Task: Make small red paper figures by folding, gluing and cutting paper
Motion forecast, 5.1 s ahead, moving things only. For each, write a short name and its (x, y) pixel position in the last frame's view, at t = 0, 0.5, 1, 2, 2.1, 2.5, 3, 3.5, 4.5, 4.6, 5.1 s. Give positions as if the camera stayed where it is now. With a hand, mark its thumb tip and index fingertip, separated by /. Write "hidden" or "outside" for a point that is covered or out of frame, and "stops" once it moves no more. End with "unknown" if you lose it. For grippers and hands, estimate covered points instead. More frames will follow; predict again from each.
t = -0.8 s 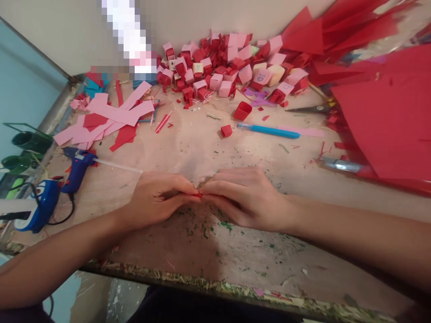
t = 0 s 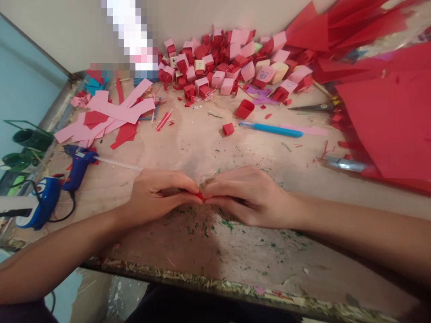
small folded red paper strip: (201, 196) (200, 188) (202, 184) (199, 186) (200, 187) (202, 186) (200, 186) (201, 188) (201, 188) (200, 187) (202, 190)
left hand: (202, 194)/(203, 199) (196, 189)/(204, 189) (196, 187)/(200, 188) (200, 186)/(205, 190) (200, 186)/(205, 192) (199, 188)/(205, 193) (199, 188)/(203, 190) (199, 190)/(206, 195) (199, 190)/(206, 193) (196, 189)/(206, 192) (201, 195)/(205, 196)
right hand: (210, 197)/(204, 202) (210, 192)/(200, 192) (210, 187)/(201, 184) (214, 189)/(204, 188) (215, 190)/(204, 189) (210, 189)/(205, 186) (210, 188)/(206, 187) (212, 188)/(209, 191) (210, 188)/(207, 189) stops

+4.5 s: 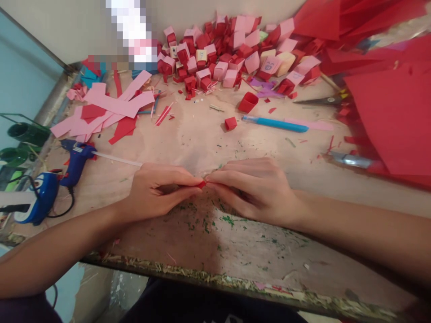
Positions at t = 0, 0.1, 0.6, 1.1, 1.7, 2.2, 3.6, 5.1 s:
small folded red paper strip: (202, 184) (201, 182) (203, 186) (204, 197) (202, 193) (202, 189) (205, 207) (200, 177)
left hand: (201, 186)/(208, 189) (198, 184)/(208, 188) (202, 191)/(207, 192) (206, 203)/(206, 197) (204, 196)/(204, 198) (204, 191)/(203, 193) (202, 214)/(206, 213) (197, 185)/(195, 176)
right hand: (212, 183)/(209, 185) (212, 184)/(207, 185) (211, 186)/(208, 188) (205, 195)/(208, 193) (214, 192)/(203, 196) (211, 188)/(203, 193) (205, 208)/(206, 204) (211, 178)/(199, 179)

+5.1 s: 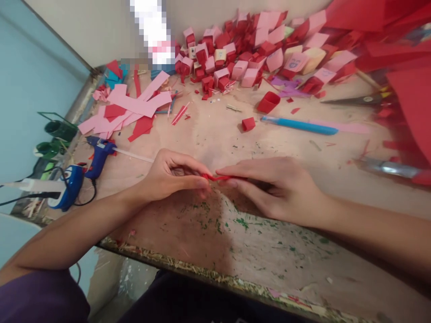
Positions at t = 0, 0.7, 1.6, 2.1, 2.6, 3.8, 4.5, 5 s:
small folded red paper strip: (217, 178) (217, 189) (216, 198) (217, 205) (218, 196) (219, 190) (218, 198) (216, 199)
left hand: (214, 185)/(212, 176) (215, 196)/(212, 188) (221, 207)/(215, 201) (221, 214)/(217, 211) (221, 206)/(214, 197) (219, 199)/(215, 186) (222, 209)/(214, 201) (218, 207)/(214, 206)
right hand: (229, 179)/(215, 180) (226, 186)/(220, 189) (223, 200)/(218, 201) (223, 201)/(222, 205) (225, 200)/(220, 206) (225, 194)/(219, 192) (222, 198)/(219, 198) (224, 197)/(217, 198)

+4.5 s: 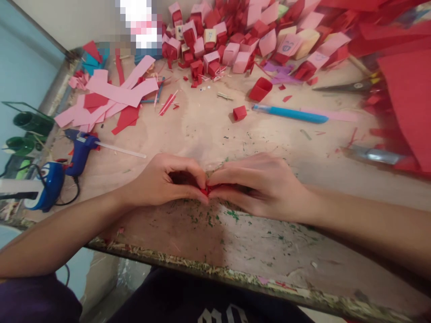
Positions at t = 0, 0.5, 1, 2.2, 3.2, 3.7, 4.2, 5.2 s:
small folded red paper strip: (207, 190) (205, 192) (206, 191) (205, 206) (207, 199) (205, 197) (206, 198) (206, 191)
left hand: (211, 202)/(203, 194) (207, 200)/(203, 199) (210, 201)/(206, 203) (209, 222)/(202, 208) (211, 210)/(204, 203) (208, 206)/(203, 202) (208, 208)/(203, 204) (211, 196)/(209, 194)
right hand: (211, 191)/(208, 191) (213, 189)/(207, 191) (212, 194)/(207, 191) (210, 210)/(211, 203) (211, 201)/(208, 196) (211, 195)/(207, 196) (211, 192)/(208, 196) (214, 187)/(211, 191)

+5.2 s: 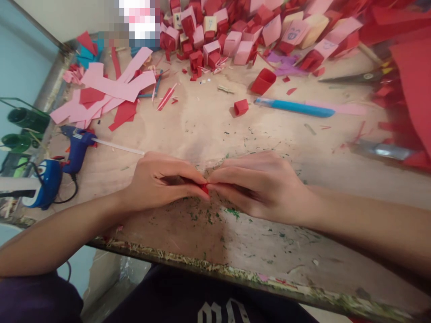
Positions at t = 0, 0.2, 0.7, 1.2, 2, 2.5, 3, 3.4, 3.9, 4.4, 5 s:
small folded red paper strip: (205, 188) (205, 189) (205, 188) (204, 187) (205, 186) (206, 187) (207, 183) (205, 180) (207, 179) (207, 182) (205, 189)
left hand: (211, 194)/(209, 191) (211, 195)/(208, 192) (211, 194)/(212, 194) (210, 192)/(209, 194) (210, 192)/(201, 188) (210, 191)/(208, 191) (207, 188)/(212, 188) (202, 177)/(215, 187) (203, 181)/(215, 183) (204, 183)/(212, 186) (214, 190)/(209, 189)

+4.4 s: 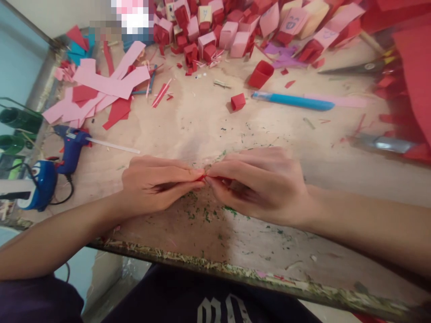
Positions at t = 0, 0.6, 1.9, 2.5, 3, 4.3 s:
small folded red paper strip: (203, 179) (201, 187) (200, 182) (199, 183) (199, 184) (199, 197)
left hand: (200, 181)/(208, 184) (210, 188)/(205, 187) (207, 192)/(198, 183) (205, 196)/(204, 186) (206, 195)/(206, 186) (205, 206)/(199, 204)
right hand: (214, 175)/(214, 183) (207, 184)/(215, 188) (212, 183)/(204, 190) (213, 178)/(206, 193) (213, 180)/(205, 192) (205, 192)/(207, 199)

